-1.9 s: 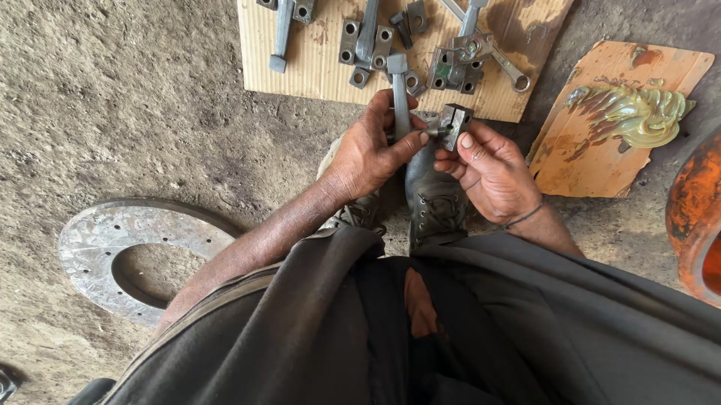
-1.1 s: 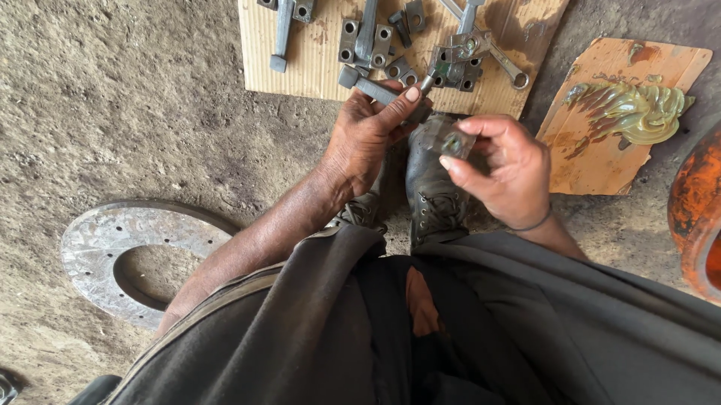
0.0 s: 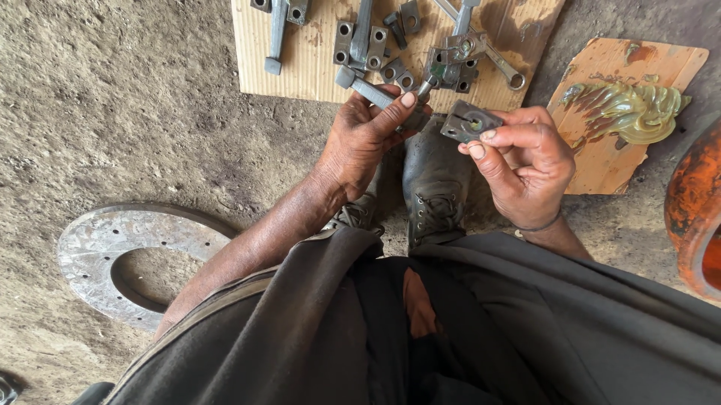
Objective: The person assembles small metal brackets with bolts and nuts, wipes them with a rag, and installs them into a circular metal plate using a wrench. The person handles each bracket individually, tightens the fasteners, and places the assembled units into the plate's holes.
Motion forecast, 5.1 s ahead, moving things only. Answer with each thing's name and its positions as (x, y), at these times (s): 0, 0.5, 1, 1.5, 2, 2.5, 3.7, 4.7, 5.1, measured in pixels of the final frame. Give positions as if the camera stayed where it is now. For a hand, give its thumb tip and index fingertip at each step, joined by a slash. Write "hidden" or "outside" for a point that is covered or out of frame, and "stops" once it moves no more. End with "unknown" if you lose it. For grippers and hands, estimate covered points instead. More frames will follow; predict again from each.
grey metal lever with pivot pin: (383, 99) (382, 98) (393, 86) (426, 98) (443, 127) (445, 134) (446, 89) (438, 119) (438, 123)
small metal pivot block with holes: (471, 124) (457, 132) (436, 137) (451, 126) (459, 151) (459, 149) (476, 107) (487, 103) (477, 110)
left hand: (406, 99)/(401, 94) (404, 100)/(394, 87) (396, 81)/(393, 72) (424, 121)/(415, 102) (428, 142)/(429, 128) (450, 150)/(447, 56) (416, 99)/(424, 92) (427, 103)/(424, 95) (434, 106)/(428, 101)
right hand: (477, 148)/(492, 137) (465, 154)/(487, 120) (455, 144)/(451, 117) (468, 132)/(463, 102) (484, 150)/(472, 113) (476, 151)/(466, 117) (443, 129)/(452, 110) (513, 103)/(491, 76) (481, 122)/(485, 82)

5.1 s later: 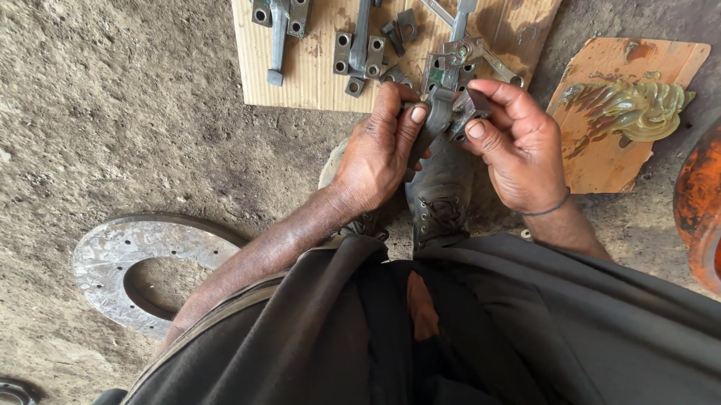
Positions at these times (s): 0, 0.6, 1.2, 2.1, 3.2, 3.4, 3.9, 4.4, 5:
grey metal lever with pivot pin: (429, 127) (433, 126) (423, 120) (415, 113) (413, 138) (405, 95) (386, 80) (369, 84) (374, 79)
small metal pivot block with holes: (469, 113) (458, 127) (450, 120) (439, 118) (426, 154) (426, 121) (406, 130) (377, 134) (386, 121)
small metal pivot block with holes: (461, 52) (461, 52) (461, 52) (461, 52) (461, 52) (461, 52) (461, 52) (456, 59) (452, 105)
left hand: (424, 111)/(419, 106) (422, 108)/(420, 102) (413, 87)/(421, 93) (407, 81)/(421, 84) (397, 133)/(397, 93) (415, 128)/(406, 74) (387, 100)/(398, 66) (371, 102)/(382, 77) (384, 94)/(388, 77)
right hand: (473, 124)/(476, 85) (469, 125)/(456, 102) (462, 114)/(434, 118) (456, 104)/(429, 111) (441, 149)/(440, 121) (441, 124)/(449, 88) (423, 141)/(421, 109) (450, 79)/(455, 37) (434, 107)/(445, 93)

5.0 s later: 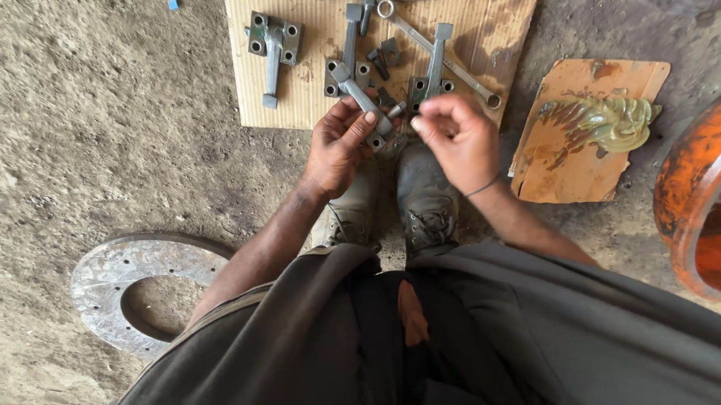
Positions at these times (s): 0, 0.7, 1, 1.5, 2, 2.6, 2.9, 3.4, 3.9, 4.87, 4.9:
grey metal lever with pivot pin: (362, 99) (359, 101) (367, 110) (378, 116) (378, 117) (387, 121) (389, 120) (399, 132) (398, 131) (363, 111) (362, 111)
small metal pivot block with holes: (374, 137) (371, 144) (375, 152) (382, 160) (382, 161) (386, 166) (384, 165) (387, 172) (387, 175) (367, 147) (367, 146)
small metal pivot block with holes: (434, 121) (430, 124) (463, 123) (481, 105) (474, 104) (425, 135) (426, 139) (424, 157) (418, 159) (395, 133) (395, 132)
left hand: (372, 112)/(375, 97) (367, 118)/(375, 99) (373, 127)/(379, 102) (383, 135)/(390, 110) (381, 135)/(388, 110) (391, 143)/(393, 118) (392, 142)/(388, 108) (395, 159)/(393, 120) (394, 162)/(399, 123) (388, 140)/(379, 99) (388, 139)/(378, 98)
right hand: (418, 124)/(427, 111) (432, 135)/(444, 119) (482, 132)/(469, 124) (486, 124)/(492, 87) (478, 118)/(483, 68) (442, 142)/(433, 111) (440, 150)/(436, 113) (429, 167)/(424, 135) (424, 161)/(420, 140) (408, 168)/(410, 119) (408, 170)/(411, 119)

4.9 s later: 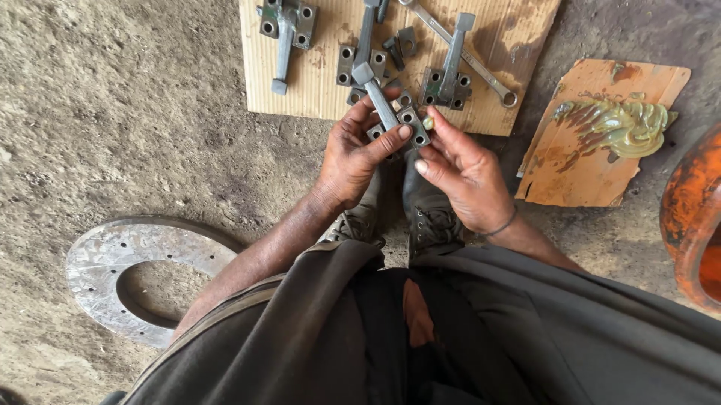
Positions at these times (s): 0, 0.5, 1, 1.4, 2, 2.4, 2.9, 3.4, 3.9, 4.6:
grey metal lever with pivot pin: (381, 104) (374, 111) (356, 112) (344, 114) (388, 108) (371, 103) (371, 107) (373, 108) (373, 106) (358, 82)
small metal pivot block with holes: (383, 141) hidden hidden hidden (395, 148) (381, 143) (382, 147) (379, 151) (382, 149) (380, 117)
small metal pivot block with holes: (413, 127) (409, 133) (413, 134) (415, 135) (419, 136) (403, 121) (405, 128) (405, 133) (408, 130) (403, 93)
left hand: (406, 134)/(397, 92) (392, 157)/(394, 112) (400, 142)/(407, 134) (333, 127)/(338, 117) (396, 112)/(406, 115) (377, 100)/(388, 105) (381, 109)/(390, 109) (380, 114)/(390, 109) (380, 105)/(386, 110) (368, 78)/(368, 84)
right hand: (424, 167)/(430, 115) (435, 173)/(435, 125) (362, 119)/(360, 68) (392, 186)/(384, 123) (445, 169)/(413, 132) (440, 162)/(397, 144) (449, 156)/(419, 151) (556, 196)/(587, 169) (544, 140)/(569, 124) unknown

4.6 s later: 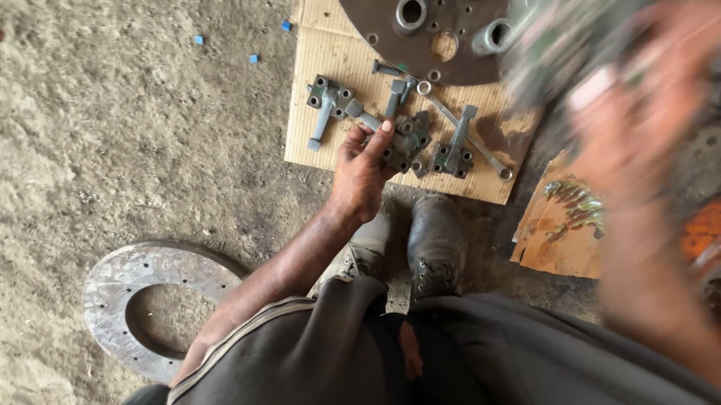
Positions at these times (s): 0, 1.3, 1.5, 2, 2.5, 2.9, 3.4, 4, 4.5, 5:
grey metal lever with pivot pin: (377, 127) (407, 151) (406, 152) (382, 127) (381, 117) (395, 115) (372, 123) (374, 141) (394, 152) (464, 145)
small metal pivot block with holes: (393, 158) (413, 189) (401, 198) (370, 168) (381, 155) (382, 154) (393, 141) (397, 161) (424, 164) (450, 167)
small metal pivot block with holes: (415, 139) (435, 178) (425, 186) (389, 175) (396, 166) (401, 160) (410, 124) (417, 150) (448, 160) (479, 170)
dirty green patterned rag: hidden (485, 157) (519, 159) (479, 183) (414, 151) (457, 131) (433, 157) (526, 143) (433, 139) (435, 141)
left hand: (386, 124)/(385, 130) (416, 167)/(428, 150) (405, 171)/(429, 150) (355, 145)/(404, 123) (378, 123)/(414, 89) (385, 122)/(428, 96) (378, 103)/(395, 111) (404, 134)/(391, 125) (422, 168)/(414, 154) (441, 164)/(438, 143)

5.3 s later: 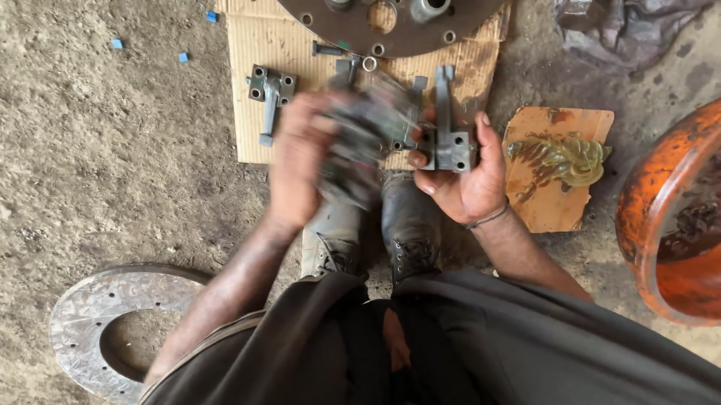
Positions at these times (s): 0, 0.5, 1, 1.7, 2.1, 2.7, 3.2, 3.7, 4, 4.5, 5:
grey metal lever with pivot pin: (444, 113) (447, 108) (443, 125) (492, 118) (541, 128) (471, 74) (461, 71) (534, 126) (527, 170) (476, 74) (468, 65)
small metal pivot block with holes: (427, 149) (427, 147) (440, 148) (459, 150) (508, 158) (467, 103) (463, 97) (504, 145) (499, 174) (475, 102) (469, 94)
small metal pivot block with holes: (460, 152) (456, 151) (451, 177) (491, 159) (527, 170) hidden hidden (526, 118) (528, 141) (499, 85) (494, 76)
dirty green patterned rag: (363, 137) (320, 88) (406, 133) (327, 126) (313, 125) (346, 170) (340, 170) (341, 175) (334, 174) (339, 180) (350, 187)
left hand: (344, 124)/(355, 106) (302, 88)/(294, 52) (402, 137)/(397, 99) (310, 108)/(296, 102) (304, 115)/(292, 75) (344, 161)/(341, 132) (336, 161)/(332, 133) (337, 164)/(335, 136) (333, 166)/(332, 136) (336, 170)/(332, 141) (346, 175)/(346, 148)
right hand: (485, 119)/(430, 114) (498, 117)/(432, 112) (486, 147)/(426, 138) (536, 137)/(478, 121) (541, 166)/(523, 129) (456, 105)/(489, 68) (457, 105)/(479, 68) (494, 155)/(573, 95) (489, 174)/(576, 131) (466, 111)/(500, 71) (409, 143)/(451, 125)

